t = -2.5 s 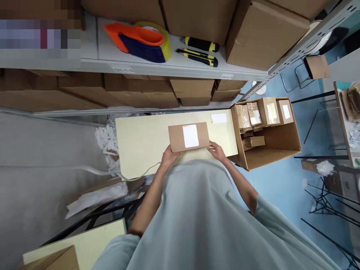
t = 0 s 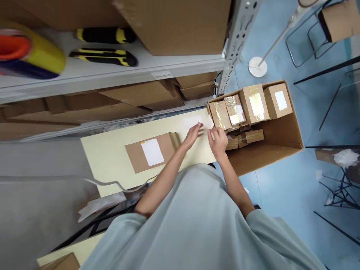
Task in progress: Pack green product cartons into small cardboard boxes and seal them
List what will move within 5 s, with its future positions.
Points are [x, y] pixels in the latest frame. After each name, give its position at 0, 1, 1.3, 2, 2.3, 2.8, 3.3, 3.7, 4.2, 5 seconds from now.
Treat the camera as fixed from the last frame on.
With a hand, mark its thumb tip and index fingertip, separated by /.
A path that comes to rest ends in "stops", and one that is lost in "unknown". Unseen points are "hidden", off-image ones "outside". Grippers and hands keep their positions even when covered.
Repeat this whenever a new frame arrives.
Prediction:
white adhesive label with yellow mark: [206, 130] [150, 168] [140, 173] [124, 192] [101, 185] [72, 201] [78, 188] [112, 176] [137, 171] [133, 168]
white label backing paper: hidden hidden hidden hidden [26, 244] outside outside hidden hidden hidden
left hand: [204, 125]/[204, 124] [146, 185]/[159, 180] [145, 198]/[151, 194] [142, 194]/[146, 193] [119, 192]/[123, 192] [13, 187]/[23, 186] [49, 175]/[75, 170] [103, 186]/[117, 183] [132, 179]/[138, 178] [129, 173]/[134, 172]
right hand: [207, 130]/[207, 132] [154, 168]/[176, 166] [146, 173]/[171, 170] [130, 201]/[143, 195] [108, 196]/[119, 196] [73, 208]/[93, 206] [83, 199]/[102, 191] [124, 196]/[131, 195] [150, 165]/[157, 164] [146, 164]/[153, 163]

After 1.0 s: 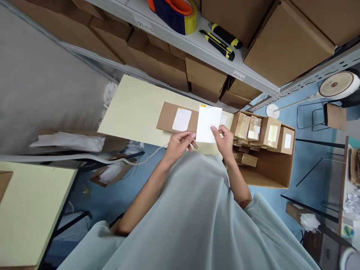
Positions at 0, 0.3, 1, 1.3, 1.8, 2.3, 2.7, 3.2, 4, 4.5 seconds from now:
white adhesive label with yellow mark: [209, 124] [209, 121] [183, 130] [166, 117] [147, 116] [158, 110] [169, 118] [180, 126] [179, 121] [180, 119]
white label backing paper: hidden hidden hidden [130, 116] [14, 55] outside hidden hidden hidden hidden
left hand: [199, 133]/[197, 139] [196, 141]/[193, 144] [185, 140]/[184, 143] [159, 131]/[161, 133] [56, 78]/[59, 82] [130, 87]/[136, 96] [160, 118]/[159, 124] [172, 128]/[170, 131] [172, 122]/[169, 126] [170, 120]/[171, 122]
right hand: [212, 126]/[216, 136] [212, 124]/[217, 135] [181, 138]/[185, 141] [166, 126]/[168, 131] [147, 117]/[153, 125] [157, 115]/[162, 120] [157, 137]/[158, 140] [187, 127]/[189, 130] [186, 125]/[188, 128] [187, 122]/[190, 125]

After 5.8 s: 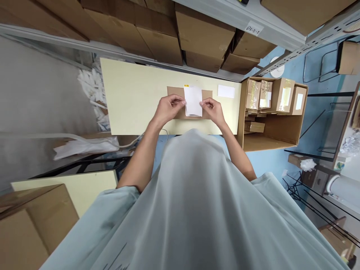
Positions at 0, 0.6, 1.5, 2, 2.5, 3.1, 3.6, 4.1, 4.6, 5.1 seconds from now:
white adhesive label with yellow mark: [193, 101] [192, 102] [192, 107] [192, 103] [192, 103] [190, 103] [190, 103] [191, 104] [191, 104] [195, 108]
left hand: [185, 102]/[184, 102] [185, 103]/[184, 103] [185, 106]/[185, 107] [189, 111]/[185, 106] [188, 104]/[184, 105] [186, 104]/[184, 95] [187, 104]/[181, 94] [187, 112]/[181, 101] [188, 109]/[186, 98] [189, 122]/[191, 111]
right hand: [198, 100]/[200, 105] [196, 100]/[200, 105] [196, 104]/[198, 107] [197, 106]/[198, 105] [196, 100]/[199, 103] [183, 104]/[188, 91] [188, 102]/[189, 91] [188, 113]/[187, 98] [198, 122]/[196, 111] [202, 126]/[202, 111]

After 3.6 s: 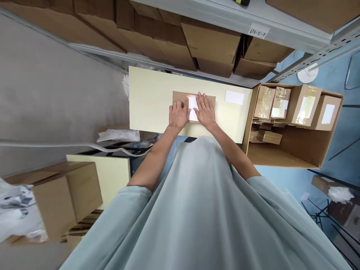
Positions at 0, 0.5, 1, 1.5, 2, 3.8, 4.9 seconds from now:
small sealed cardboard box with white label: [194, 107] [194, 107] [194, 107] [198, 113] [202, 120] [248, 138] [253, 138]
white adhesive label with yellow mark: [193, 108] [195, 108] [195, 108] [198, 114] [206, 115] [251, 133] [255, 132]
left hand: [190, 109]/[187, 99] [190, 117]/[186, 105] [190, 114]/[190, 102] [190, 126]/[194, 116] [193, 130]/[176, 111] [246, 139]/[241, 137] [255, 141]/[254, 139]
right hand: [191, 107]/[195, 96] [191, 117]/[193, 103] [200, 127]/[199, 116] [203, 131]/[205, 117] [214, 135]/[221, 120] unknown

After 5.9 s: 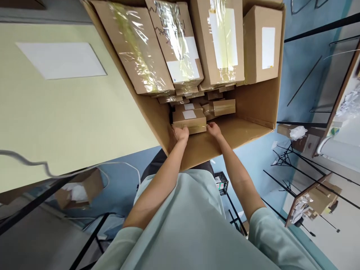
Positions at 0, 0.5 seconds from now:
right hand: [207, 126]/[208, 124] [216, 110]/[214, 102]

